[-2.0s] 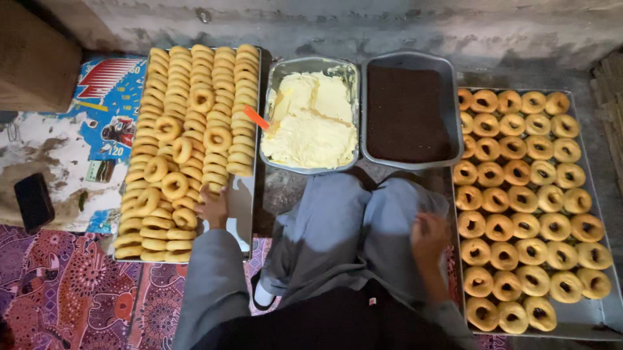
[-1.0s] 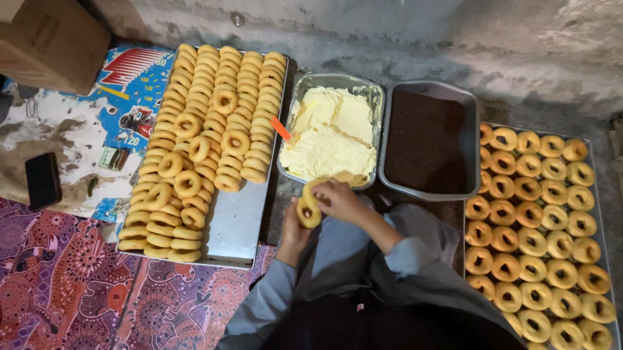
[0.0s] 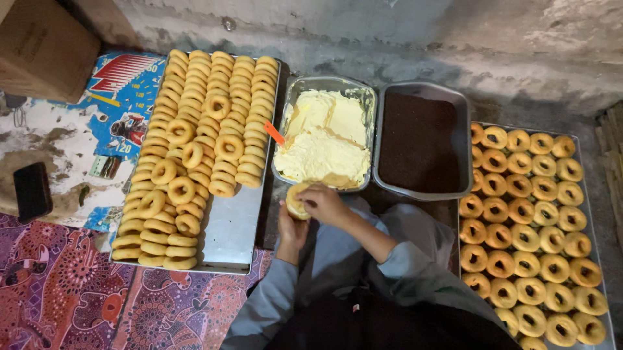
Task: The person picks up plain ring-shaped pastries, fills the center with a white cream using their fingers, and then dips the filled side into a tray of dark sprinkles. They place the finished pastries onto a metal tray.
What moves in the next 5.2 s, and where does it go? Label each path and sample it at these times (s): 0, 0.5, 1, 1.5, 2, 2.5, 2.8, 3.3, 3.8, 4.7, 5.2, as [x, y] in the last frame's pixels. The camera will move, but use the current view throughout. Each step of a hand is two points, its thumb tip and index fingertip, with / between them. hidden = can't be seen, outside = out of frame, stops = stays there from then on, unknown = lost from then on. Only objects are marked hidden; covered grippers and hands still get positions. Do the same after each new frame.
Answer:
ring-shaped pastry: [303, 192] [321, 202] [405, 169] [443, 179] [432, 158] [520, 249] outside outside hidden hidden hidden
ring-shaped pastry: [296, 206] [305, 205] [361, 207] [404, 172] [405, 168] [509, 237] hidden hidden hidden hidden hidden
ring-shaped pastry: [247, 180] [247, 180] [247, 180] [247, 180] [247, 180] [247, 180] [247, 180] [247, 180] [247, 180] [306, 222] [302, 205]
left hand: [281, 203]/[298, 194] [289, 205]/[305, 196] [349, 207]/[358, 204] [408, 176]/[402, 169] [401, 167]/[410, 164] [405, 182]/[403, 169] [322, 200]/[320, 195] [244, 243]/[238, 237] [218, 214]/[196, 214] [296, 224]/[299, 214] [283, 202]/[295, 198]
right hand: [307, 204]/[301, 198] [325, 213]/[319, 207] [404, 172]/[403, 167] [457, 181]/[452, 173] [432, 167]/[434, 158] [533, 258]/[525, 249] outside outside [574, 337]/[604, 336] [333, 230]/[332, 213] [307, 220]/[304, 208]

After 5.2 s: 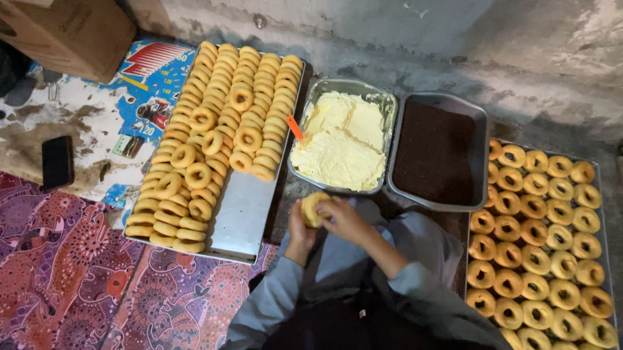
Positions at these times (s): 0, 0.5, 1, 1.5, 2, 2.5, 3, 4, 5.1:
ring-shaped pastry: [316, 207] [309, 192] [312, 190] [329, 193] [432, 181] [451, 190] [434, 171] outside hidden
ring-shaped pastry: [309, 215] [300, 202] [306, 203] [312, 202] [384, 204] [419, 175] [416, 183] hidden hidden
left hand: [298, 202]/[310, 199] [287, 194]/[305, 188] [293, 195]/[308, 188] [298, 197]/[313, 191] [372, 195]/[383, 196] [423, 180]/[417, 178] [409, 176]/[419, 172] [296, 209]/[292, 201] [276, 174]/[251, 161]
right hand: [321, 221]/[319, 209] [315, 205]/[309, 198] [317, 202]/[312, 194] [333, 210]/[329, 202] [430, 185]/[433, 179] [472, 197]/[470, 187] [447, 179]/[463, 167] outside [432, 249]/[454, 241]

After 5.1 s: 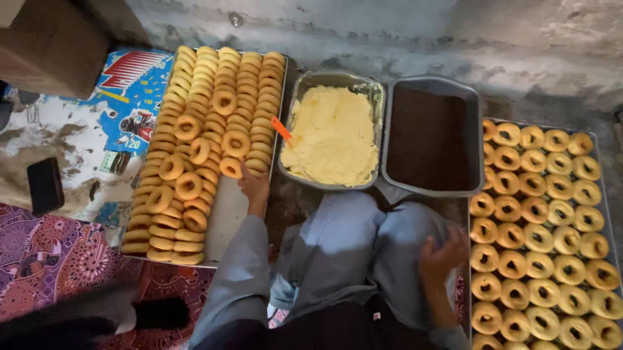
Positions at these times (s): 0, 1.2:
left hand: [266, 174]/[239, 162] [218, 201]/[185, 198]
right hand: [429, 237]/[451, 227] [410, 221]/[424, 208]

